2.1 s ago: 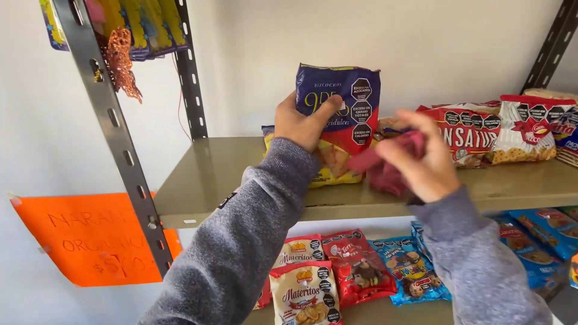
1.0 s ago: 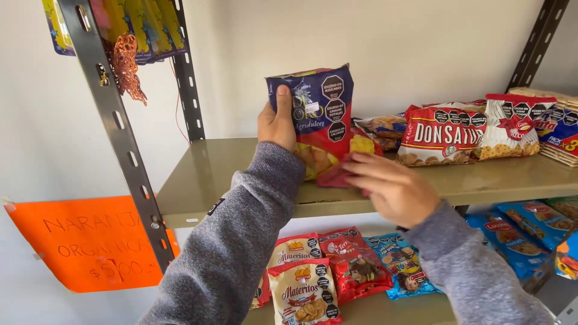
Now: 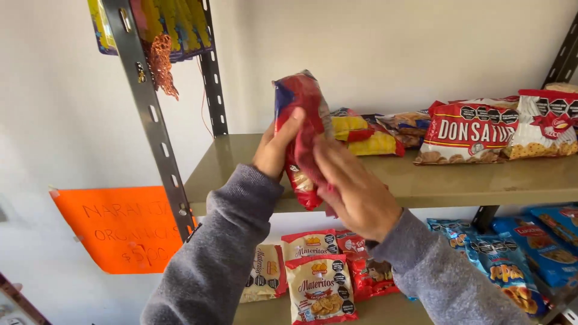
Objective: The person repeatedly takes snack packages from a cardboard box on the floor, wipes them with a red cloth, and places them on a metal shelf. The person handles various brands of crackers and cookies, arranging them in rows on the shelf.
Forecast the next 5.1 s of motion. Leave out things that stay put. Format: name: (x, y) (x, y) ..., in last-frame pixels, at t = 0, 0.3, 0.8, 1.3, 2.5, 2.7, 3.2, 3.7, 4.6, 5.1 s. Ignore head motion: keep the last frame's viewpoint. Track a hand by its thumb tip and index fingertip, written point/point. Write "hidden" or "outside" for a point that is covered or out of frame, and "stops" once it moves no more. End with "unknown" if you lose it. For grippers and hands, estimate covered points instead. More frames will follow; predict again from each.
red cloth: (314, 167) (315, 150) (395, 176) (404, 155) outside outside outside outside outside outside
blue, red and yellow 9 de Oro cracker bag: (303, 135) (301, 134) (358, 122) (354, 122) hidden hidden hidden hidden hidden hidden
left hand: (320, 111)/(309, 97) (320, 104)/(315, 97) (366, 142)/(312, 102) (357, 167)/(316, 116) outside outside outside outside outside outside
right hand: (315, 187)/(305, 149) (317, 132)/(318, 85) (363, 176)/(366, 145) (381, 155)/(401, 142) outside outside outside outside outside outside

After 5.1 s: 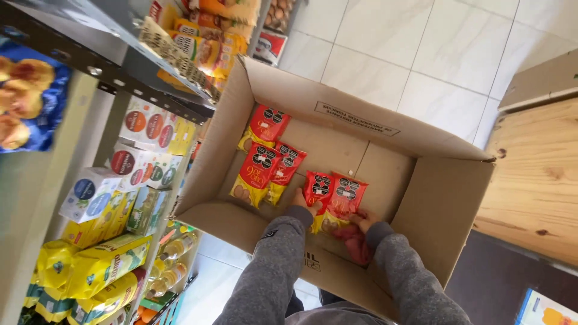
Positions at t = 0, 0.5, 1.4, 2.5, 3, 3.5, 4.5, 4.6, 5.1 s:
red cloth: (354, 242) (324, 187) hidden hidden hidden hidden hidden hidden hidden
red and yellow 9 de Oro biscuit pack: (317, 197) (241, 202) hidden hidden hidden hidden hidden hidden hidden
red and yellow 9 de Oro biscuit pack: (342, 202) (338, 235) stops
left hand: (321, 202)/(300, 189) (252, 197)/(228, 169) unknown
right hand: (346, 228)/(351, 222) (328, 149)/(346, 141) unknown

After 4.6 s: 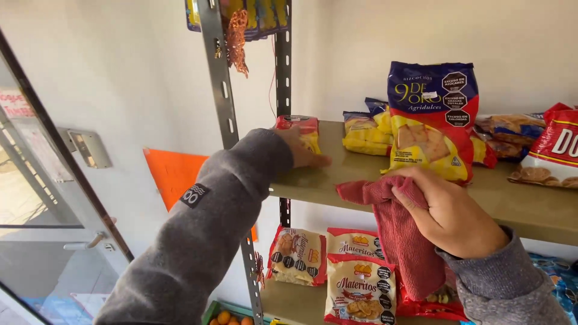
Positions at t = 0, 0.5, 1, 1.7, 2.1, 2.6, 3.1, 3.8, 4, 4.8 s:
red cloth: (402, 226) (403, 229) (407, 231) outside outside outside outside outside outside (535, 277)
red and yellow 9 de Oro biscuit pack: (302, 135) (326, 124) (318, 127) stops
red and yellow 9 de Oro biscuit pack: hidden hidden hidden hidden outside outside outside outside outside (442, 310)
left hand: (335, 158)/(295, 126) (349, 148)/(326, 119) (351, 209)/(324, 185) outside outside outside outside outside outside (423, 280)/(425, 267)
right hand: (399, 188)/(389, 177) (399, 192)/(391, 180) (404, 195)/(399, 177) outside outside outside outside outside outside outside

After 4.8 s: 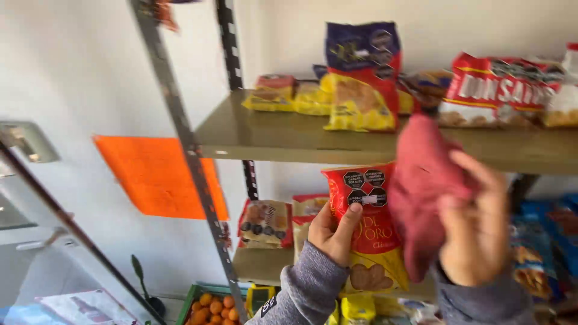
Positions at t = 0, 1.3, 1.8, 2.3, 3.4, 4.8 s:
red cloth: (423, 185) (300, 180) (264, 199) (289, 181) (313, 114) (309, 117)
red and yellow 9 de Oro biscuit pack: (368, 226) (243, 106) (225, 142) (222, 60) (285, 73) (283, 69)
left hand: (355, 206)/(358, 199) (266, 132)/(217, 78) (200, 136)/(238, 113) (211, 25)/(226, 14) (269, 66)/(275, 72) (270, 94)/(281, 83)
right hand: (460, 194)/(474, 159) (278, 188)/(311, 155) (258, 161)/(281, 146) (304, 146)/(304, 124) (295, 63)/(304, 61) (288, 68)/(305, 64)

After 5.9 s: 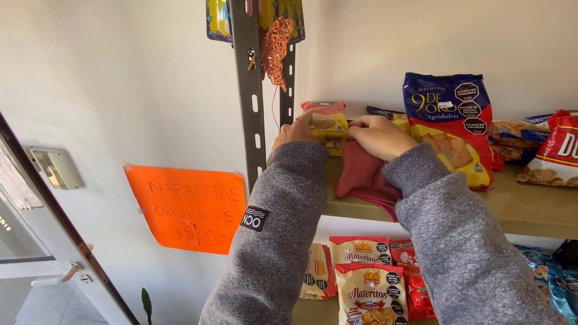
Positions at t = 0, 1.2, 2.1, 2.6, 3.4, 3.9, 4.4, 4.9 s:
red cloth: (365, 176) outside outside outside outside outside (532, 252) (369, 218)
red and yellow 9 de Oro biscuit pack: hidden hidden outside outside outside outside (436, 295) (341, 227)
left hand: (325, 143)/(312, 117) outside outside outside outside outside (419, 275)/(415, 259) (346, 245)/(352, 222)
right hand: (344, 129)/(348, 125) outside outside outside outside outside (564, 288)/outside (366, 290)/(357, 250)

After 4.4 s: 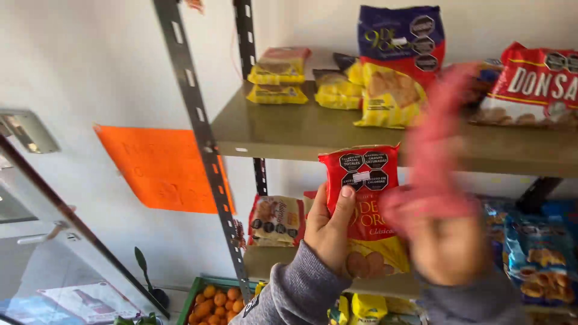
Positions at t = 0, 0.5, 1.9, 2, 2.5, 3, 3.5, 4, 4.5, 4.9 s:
red cloth: (435, 162) (299, 138) (281, 88) (269, 97) (337, 135) (330, 79) (324, 73) (332, 76) (331, 98) (332, 97)
red and yellow 9 de Oro biscuit pack: (366, 209) (279, 150) (265, 119) (254, 109) (299, 26) outside (285, 42) (283, 40) stops
left hand: (351, 192)/(353, 183) (282, 165)/(291, 148) (254, 87)/(281, 84) (245, 76)/(270, 68) outside outside/(295, 24) (274, 42)/(261, 42) (266, 46)/(261, 36) (257, 49)/(258, 56) (260, 53)/(257, 58)
right hand: (454, 188)/(492, 151) (298, 201)/(286, 164) (266, 117)/(271, 46) (268, 124)/(267, 47) (283, 107)/(305, 65) outside (288, 26)/(319, 21) (294, 40)/(324, 30) (287, 50)/(320, 52) (286, 52)/(316, 54)

